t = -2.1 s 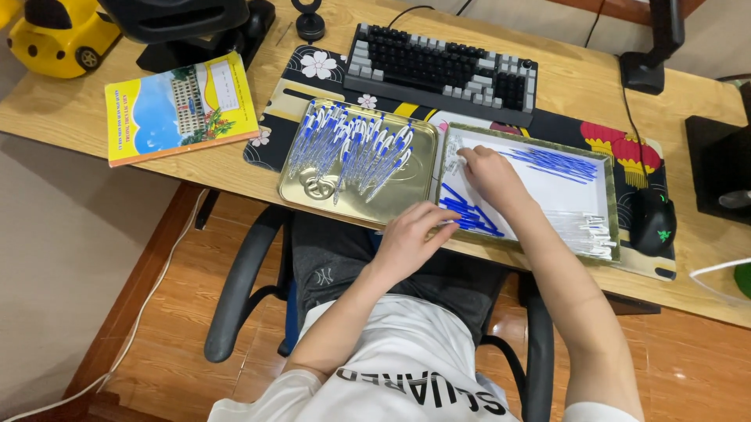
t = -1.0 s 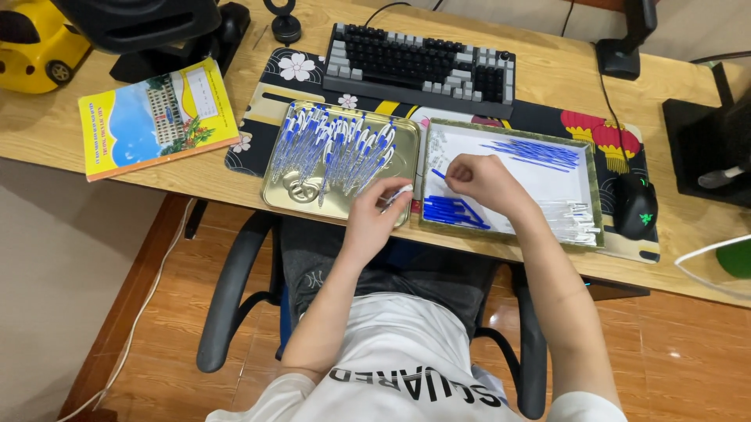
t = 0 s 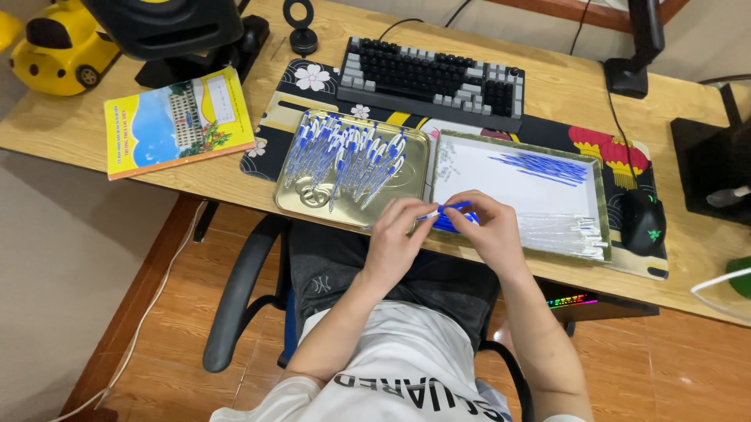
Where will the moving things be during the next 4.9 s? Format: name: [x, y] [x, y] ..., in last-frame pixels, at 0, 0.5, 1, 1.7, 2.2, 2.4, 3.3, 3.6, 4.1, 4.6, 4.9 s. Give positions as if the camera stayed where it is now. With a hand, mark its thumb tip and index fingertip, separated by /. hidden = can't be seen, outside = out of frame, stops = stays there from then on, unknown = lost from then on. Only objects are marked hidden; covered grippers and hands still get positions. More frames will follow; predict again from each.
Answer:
clear pen barrel with white clip: [425, 218] [421, 224] [418, 229] [415, 231] [410, 215] [408, 227] [394, 208] [397, 187] [411, 154] [399, 163] [393, 169]
black computer mouse: [642, 222] [642, 222] [632, 214] [623, 207] [621, 206] [630, 210] [634, 213] [636, 212] [638, 227] stops
left hand: [432, 216]/[437, 205] [460, 244]/[463, 235] [445, 236]/[431, 222] [440, 229]/[437, 229] [422, 214]/[420, 197] [432, 222]/[427, 219] [414, 201]/[416, 195] [409, 187]/[412, 179] [425, 152]/[421, 169] [414, 148]/[409, 140] [435, 164]/[438, 171]
right hand: [445, 214]/[446, 205] [456, 247]/[466, 181] [627, 184]/[619, 178] [611, 217]/[626, 192] [610, 216]/[632, 188] [622, 220]/[651, 197] [623, 220]/[652, 203] [627, 213]/[659, 201] [661, 200]/[671, 191] [535, 210]/[533, 208] [520, 199]/[521, 193]

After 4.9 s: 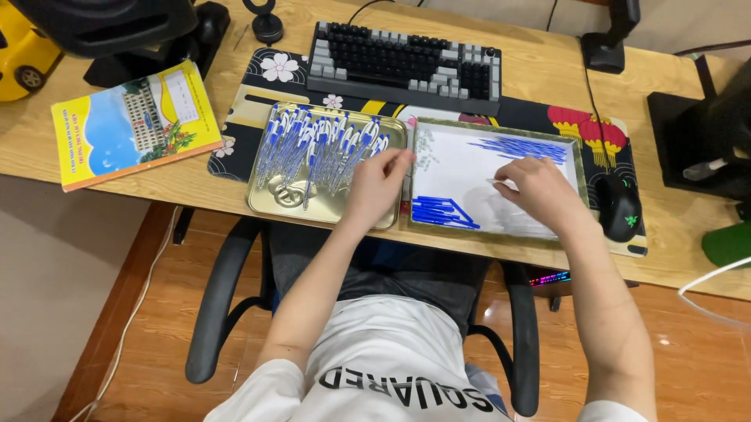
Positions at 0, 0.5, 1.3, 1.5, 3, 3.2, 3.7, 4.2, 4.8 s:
clear pen barrel with white clip: [502, 184] [364, 214] [408, 218] [405, 216] [396, 222] [406, 228] [407, 227] [407, 222] [395, 216]
thin blue ink refill: hidden hidden hidden hidden [492, 190] [483, 195] [478, 197] [428, 217] hidden
left hand: [410, 157]/[414, 163] [365, 186]/[381, 179] [422, 219]/[423, 213] [423, 219]/[420, 209] [418, 222]/[412, 216] [427, 230]/[427, 217] [427, 228]/[426, 216] [424, 223]/[419, 212] [416, 219]/[413, 208]
right hand: [500, 186]/[501, 179] [441, 162]/[437, 152] [434, 210]/[428, 203] [435, 211]/[431, 205] [483, 187]/[479, 175] [480, 196]/[474, 189] [474, 201]/[480, 184] [428, 223]/[423, 218] [460, 206]/[455, 190]

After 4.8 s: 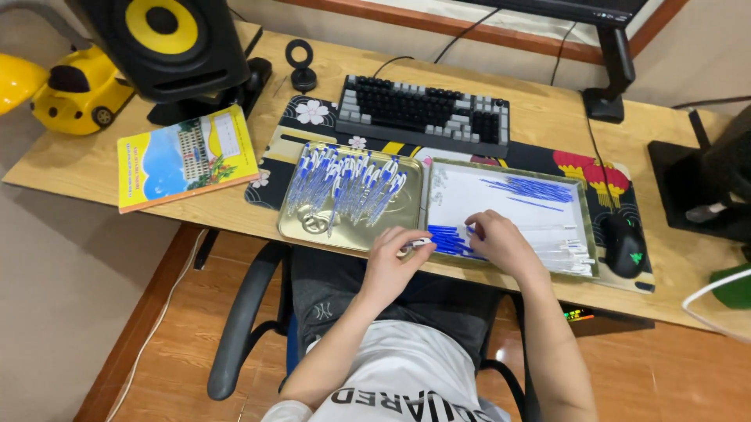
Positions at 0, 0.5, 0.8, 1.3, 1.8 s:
clear pen barrel with white clip: [414, 244] [428, 231] [431, 218] [429, 216] [459, 225]
blue pen plunger: [472, 230] [470, 226] [464, 217] [452, 225] hidden
left hand: [433, 247]/[431, 236] [441, 238]/[441, 224] [449, 224]/[445, 212] [443, 223]/[444, 207] [460, 233]/[466, 216]
right hand: [473, 238]/[468, 223] [474, 225]/[482, 216] [472, 214]/[481, 210] [450, 232]/[453, 222] [501, 227]/[497, 187]

